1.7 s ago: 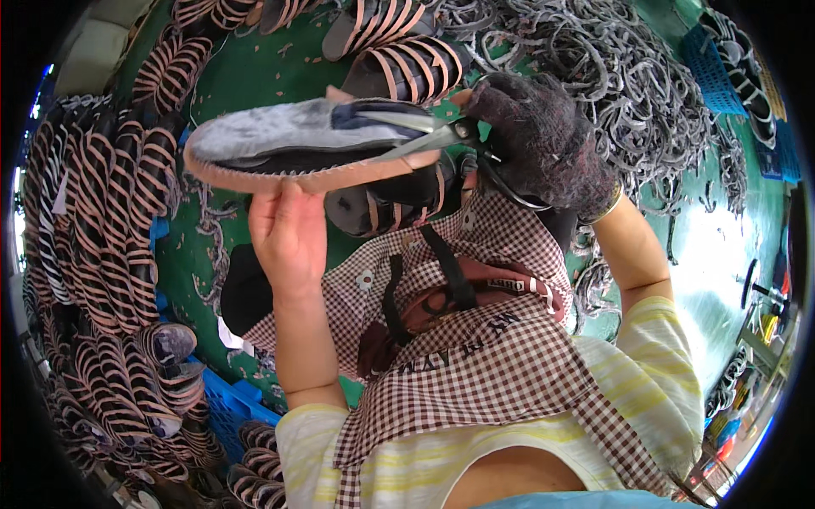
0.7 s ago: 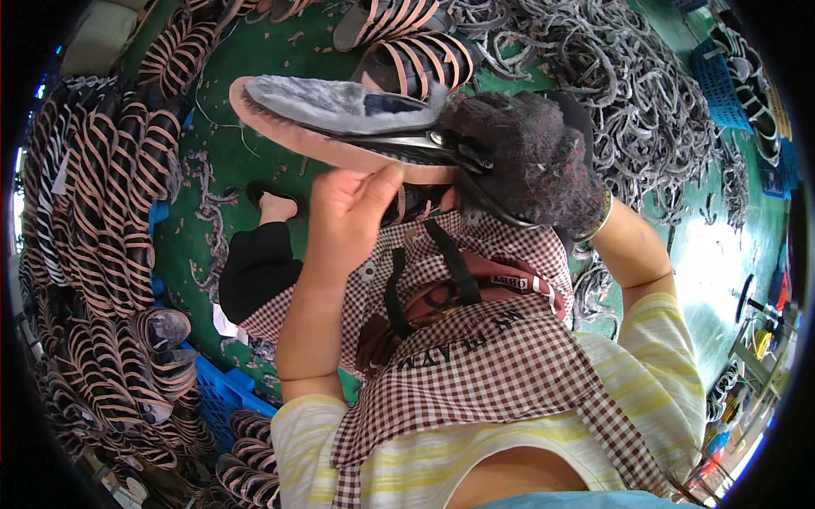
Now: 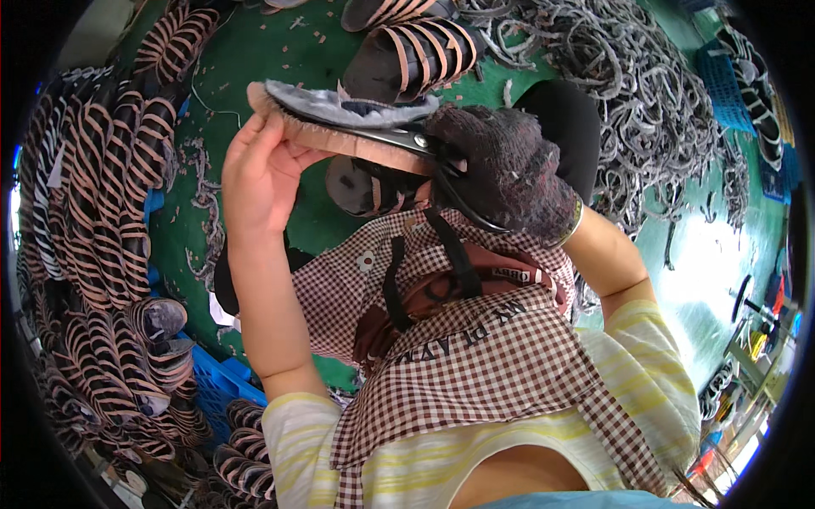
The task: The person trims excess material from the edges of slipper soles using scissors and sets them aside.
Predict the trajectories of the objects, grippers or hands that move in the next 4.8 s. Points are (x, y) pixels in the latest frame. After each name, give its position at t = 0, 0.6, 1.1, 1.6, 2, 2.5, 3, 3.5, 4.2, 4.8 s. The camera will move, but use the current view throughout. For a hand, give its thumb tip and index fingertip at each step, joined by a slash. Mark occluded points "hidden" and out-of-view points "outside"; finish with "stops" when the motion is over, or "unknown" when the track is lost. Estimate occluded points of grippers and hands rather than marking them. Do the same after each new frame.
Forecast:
large black-handled scissors: (423, 143) (420, 144) (467, 61) (484, 52) (455, 146) (450, 154) (447, 143) (431, 152) (437, 113) (454, 95)
black fur-lined slipper with tan trim: (344, 125) (342, 121) (341, 103) (332, 115) (316, 134) (333, 136) (331, 136) (325, 126) (369, 152) (348, 142)
left hand: (267, 115)/(296, 96) (351, 150)/(361, 139) (367, 155)/(367, 142) (294, 133)/(314, 116) (243, 148)/(250, 120) (245, 148)/(257, 119) (299, 152)/(316, 137) (343, 164)/(348, 154) (349, 193)/(354, 190) (343, 197)/(351, 183)
right hand: (441, 173)/(441, 124) (441, 167)/(431, 124) (442, 105)/(436, 90) (463, 88)/(455, 72) (468, 160)/(460, 123) (469, 177)/(458, 130) (463, 172)/(457, 127) (441, 175)/(431, 126) (457, 129)/(437, 86) (434, 102)/(427, 74)

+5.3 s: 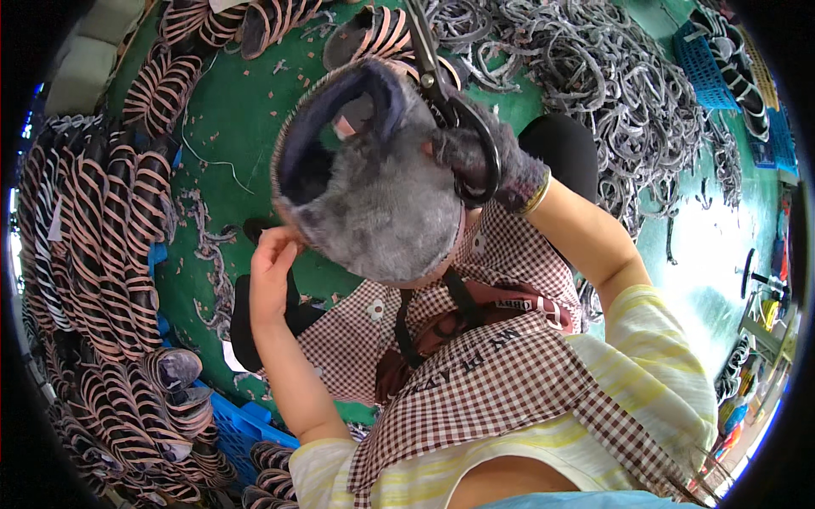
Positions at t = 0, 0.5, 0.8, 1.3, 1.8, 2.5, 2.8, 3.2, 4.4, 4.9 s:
large black-handled scissors: (432, 84) (434, 120) (414, 130) (395, 116) (457, 92) (449, 41) (427, 61) (400, 92) (509, 141) (561, 86)
black fur-lined slipper with tan trim: (372, 172) (383, 200) (393, 227) (393, 231) (306, 204) (338, 228) stops
black fur-lined slipper with tan trim: (357, 99) (357, 99) (357, 99) (357, 99) (357, 99) (346, 76) (348, 66) (362, 117) (479, 192) (578, 199)
left hand: (293, 244)/(288, 218) (293, 164)/(285, 138) (290, 190)/(291, 165) (291, 188)/(287, 170) (319, 235)/(325, 241) (387, 145)/(367, 131) (374, 136)/(371, 126) (329, 236)/(334, 207) (436, 128)/(438, 114) (479, 121)/(472, 117)
right hand: (424, 156)/(422, 93) (456, 139)/(439, 87) (449, 146)/(424, 100) (431, 133)/(414, 104) (432, 75)/(425, 60) (449, 76)/(440, 47) (428, 76)/(424, 60) (422, 105)/(411, 70) (516, 162)/(517, 110) (559, 125)/(549, 88)

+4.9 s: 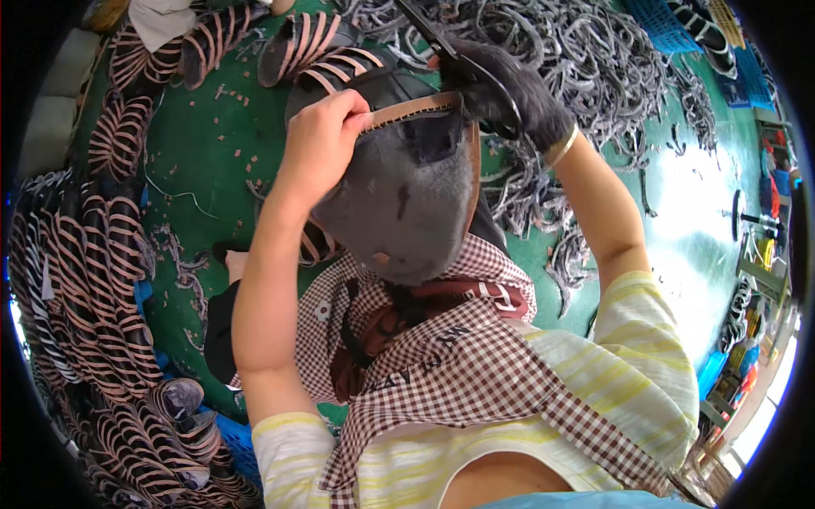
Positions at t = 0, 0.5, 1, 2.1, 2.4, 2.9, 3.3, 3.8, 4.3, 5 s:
large black-handled scissors: (448, 51) (463, 65) (417, 19) (332, 171) (350, 133) (341, 151) (341, 156) (329, 191) (311, 198) (313, 199)
black fur-lined slipper with tan trim: (401, 178) (356, 181) (229, 148) (102, 331) (158, 251) (153, 271) (183, 242) (170, 266) (148, 288) (207, 249)
left hand: (363, 113)/(355, 111) (291, 149)/(300, 150) (316, 196)/(331, 160) (289, 242)/(277, 223) (228, 224)/(224, 206) (230, 236)/(222, 221) (191, 253)/(188, 227) (228, 251)/(235, 226) (277, 232)/(295, 240) (190, 196)/(214, 184)
right hand: (456, 93)/(436, 57) (460, 111)/(446, 67) (370, 76)/(381, 42) (366, 192)/(342, 147) (367, 164)/(357, 119) (373, 181)/(363, 140) (368, 183)/(345, 136) (364, 210)/(329, 167) (344, 226)/(320, 179) (333, 225)/(325, 186)

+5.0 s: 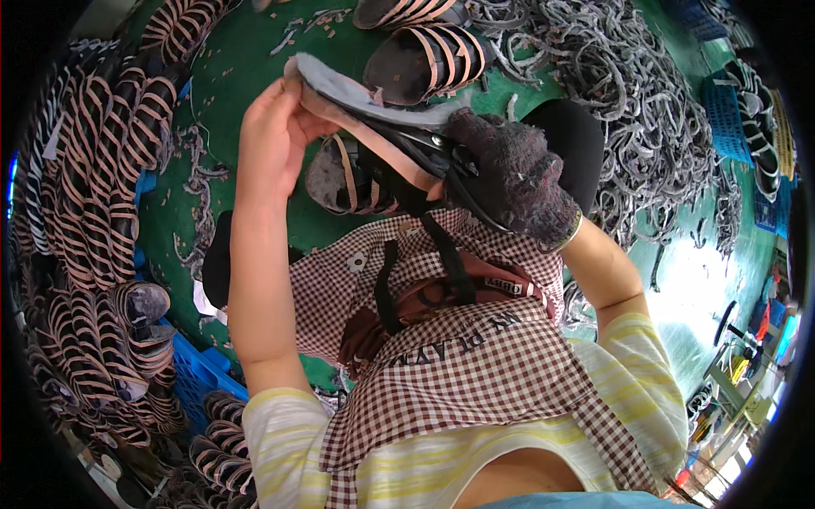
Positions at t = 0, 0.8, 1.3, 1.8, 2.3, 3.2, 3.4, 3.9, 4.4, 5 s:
large black-handled scissors: (436, 141) (445, 160) (467, 232) (488, 205) (479, 180) (418, 178) (416, 177) (417, 164) (408, 158) (400, 131)
black fur-lined slipper with tan trim: (367, 123) (369, 122) (423, 190) (402, 156) (382, 144) (360, 160) (352, 157) (346, 135) (351, 127) (382, 162)
left hand: (296, 78)/(325, 79) (376, 149)/(381, 150) (352, 161)/(371, 172) (312, 152)/(332, 131) (297, 155)/(315, 124) (292, 135)/(306, 150) (279, 149)/(294, 145) (276, 166)/(288, 144) (291, 171)/(300, 149) (306, 169)/(326, 144)
right hand: (445, 175)/(454, 135) (452, 189)/(455, 153) (498, 249)/(492, 217) (508, 231)/(500, 187) (490, 229)/(489, 165) (443, 198)/(444, 170) (436, 199)/(440, 170) (437, 193)/(435, 143) (431, 194)/(431, 147) (440, 148)/(419, 103)

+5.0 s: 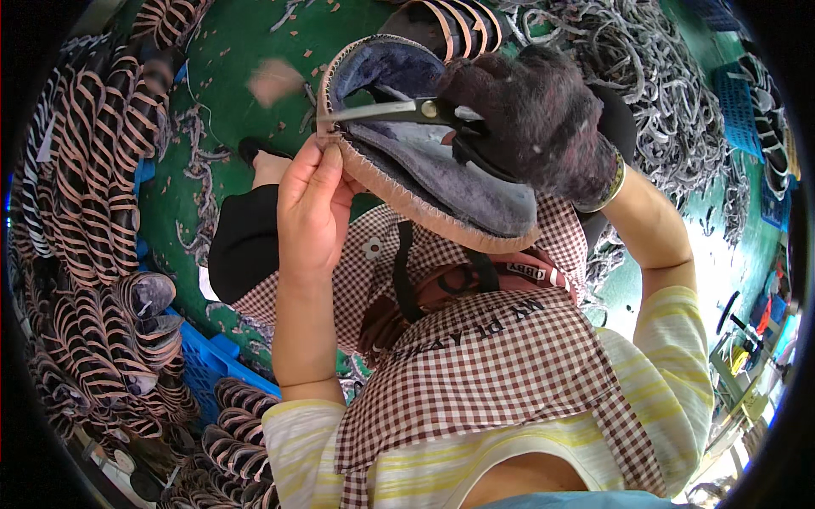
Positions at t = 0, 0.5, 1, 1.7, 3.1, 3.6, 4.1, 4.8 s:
large black-handled scissors: (430, 111) (461, 24) (480, 21) outside (627, 86) (602, 88) (638, 37) (537, 96)
black fur-lined slipper with tan trim: (420, 146) (391, 74) (292, 132) (319, 148) stops
black fur-lined slipper with tan trim: (415, 25) (415, 25) (415, 25) (405, 2) (625, 156) (698, 174) (559, 99) (407, 75)
left hand: (326, 153)/(348, 124) (257, 128)/(282, 116) (317, 131)/(308, 129) (446, 59)/(434, 59) (526, 78)/(534, 61) (467, 106)/(466, 98) (399, 20)/(448, 7) (361, 111)/(352, 65)
right hand: (474, 131)/(453, 81) (448, 71)/(451, 5) (457, 25)/(451, 6) (496, 13)/outside (617, 110)/(630, 71) (590, 115)/(587, 80) (597, 65)/(591, 34) (532, 121)/(557, 71)

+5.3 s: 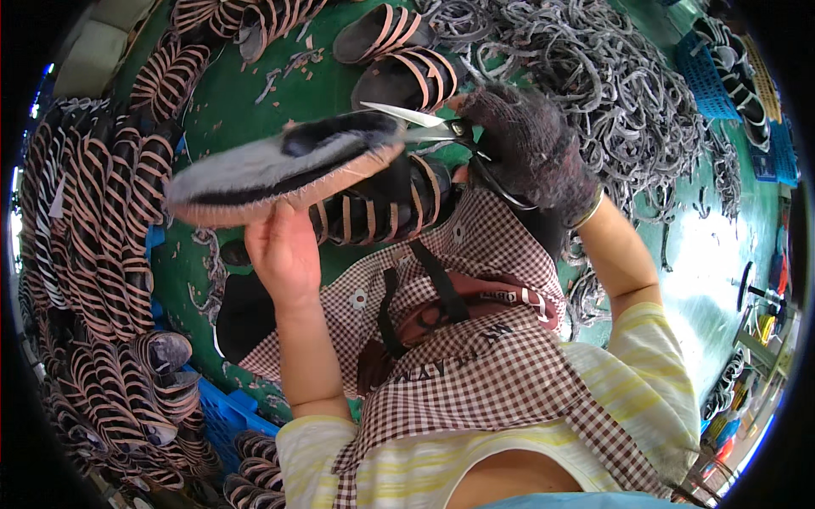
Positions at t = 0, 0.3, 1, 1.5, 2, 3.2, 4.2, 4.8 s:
large black-handled scissors: (458, 130) (431, 165) (414, 164) (406, 174) (402, 179) (448, 119) (409, 178) (387, 180)
black fur-lined slipper with tan trim: (288, 169) (317, 163) (325, 160) (344, 168) (336, 167) (372, 161) (315, 181) (309, 177)
left hand: (278, 207)/(271, 169) (298, 212)/(304, 184) (395, 191)/(405, 185) (265, 141)/(297, 155) (304, 179)/(326, 173) (332, 208)/(346, 196) (254, 207)/(263, 187) (287, 203)/(292, 181)
right hand: (467, 165)/(459, 113) (456, 192)/(437, 141) (431, 202)/(423, 150) (421, 203)/(424, 163) (415, 210)/(412, 169) (430, 160)/(426, 142) (434, 211)/(414, 160) (407, 204)/(394, 158)

